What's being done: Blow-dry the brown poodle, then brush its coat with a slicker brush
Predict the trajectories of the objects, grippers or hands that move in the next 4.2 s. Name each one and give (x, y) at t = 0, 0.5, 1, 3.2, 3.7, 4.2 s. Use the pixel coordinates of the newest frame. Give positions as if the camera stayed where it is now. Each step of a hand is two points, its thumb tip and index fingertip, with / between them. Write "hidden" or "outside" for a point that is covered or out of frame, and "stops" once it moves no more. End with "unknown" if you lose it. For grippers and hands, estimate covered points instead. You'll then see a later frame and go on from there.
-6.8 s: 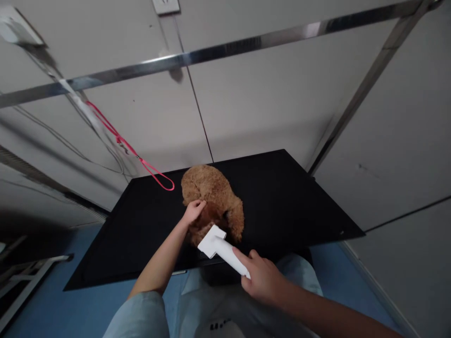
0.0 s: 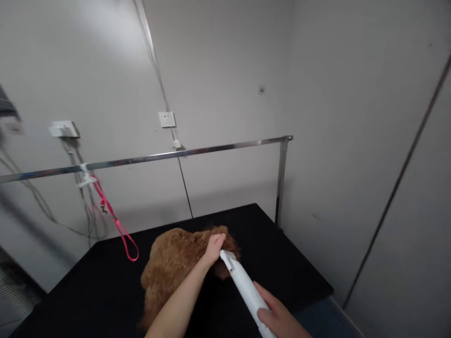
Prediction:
white blow-dryer nozzle with hose: (245, 287) outside (237, 337) hidden (215, 313) (211, 314)
brown poodle: (182, 261) (194, 267) (183, 259) (183, 238) hidden hidden
left hand: (228, 233)/(221, 244) (226, 260)/(226, 261) (222, 235)/(221, 237) (209, 259)/(204, 263) unknown
right hand: (264, 312)/(253, 282) outside/(251, 332) outside/(252, 334) unknown

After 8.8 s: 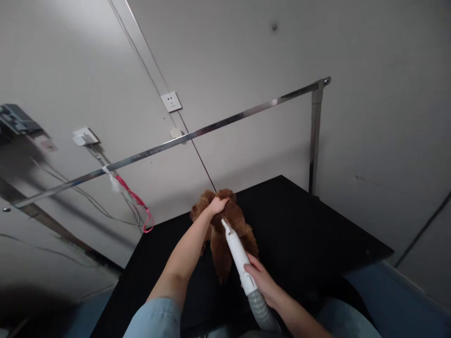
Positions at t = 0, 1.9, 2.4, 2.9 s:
white blow-dryer nozzle with hose: (238, 255) (225, 272) (231, 281) (239, 291)
brown poodle: (224, 228) (199, 223) (205, 235) (214, 239)
left hand: (229, 197)/(229, 202) (190, 190)/(192, 189) (173, 240)/(177, 245) (214, 262)/(216, 264)
right hand: (244, 265)/(241, 251) (231, 284)/(230, 264) unknown

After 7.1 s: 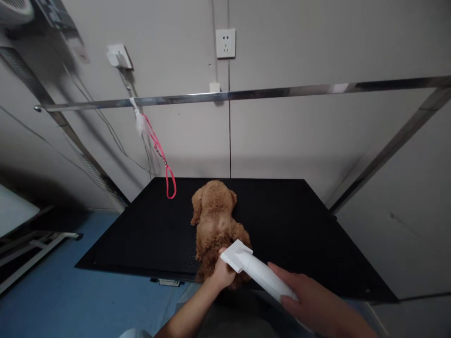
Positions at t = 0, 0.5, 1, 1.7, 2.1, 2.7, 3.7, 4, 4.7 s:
white blow-dryer nozzle with hose: (256, 270) (249, 277) (245, 265) (229, 260) (233, 259) (236, 260) (230, 244) (234, 242) (246, 273)
brown poodle: (217, 225) (220, 218) (211, 208) (216, 199) (207, 203) (192, 211) (199, 209) (197, 203) (209, 213)
left hand: (238, 264)/(241, 257) (196, 237)/(200, 241) (196, 237)/(195, 240) (217, 218)/(215, 223) (219, 223)/(218, 232) (218, 242)/(219, 237) (185, 181)/(187, 179) (211, 181)/(212, 180) (228, 213)/(229, 213)
right hand: (288, 299)/(270, 265) (273, 291)/(258, 264) (262, 281)/(251, 260) (247, 270)/(238, 248) (250, 267)/(243, 247) (256, 272)/(246, 249) (242, 262)/(239, 239) (247, 255)/(241, 236) (259, 284)/(252, 275)

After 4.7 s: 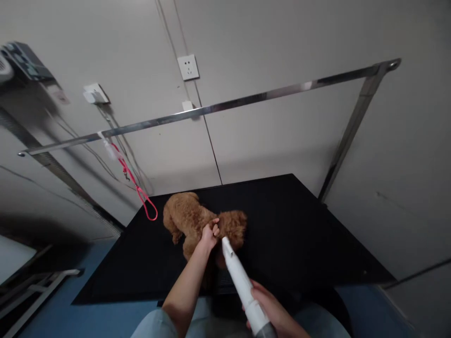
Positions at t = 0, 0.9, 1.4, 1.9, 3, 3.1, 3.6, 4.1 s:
white blow-dryer nozzle with hose: (238, 277) (235, 261) (227, 268) (226, 264) (228, 247) (223, 262) (219, 268) (211, 267)
brown poodle: (198, 223) (192, 222) (191, 223) (191, 225) (190, 229) (185, 227) (189, 219) (181, 219)
right hand: (250, 286)/(245, 278) (240, 271)/(237, 265) (238, 279)/(232, 269) (238, 272)/(238, 255) (235, 266)/(237, 246) (237, 277)/(235, 255) (235, 282)/(232, 260) (224, 275)/(224, 253)

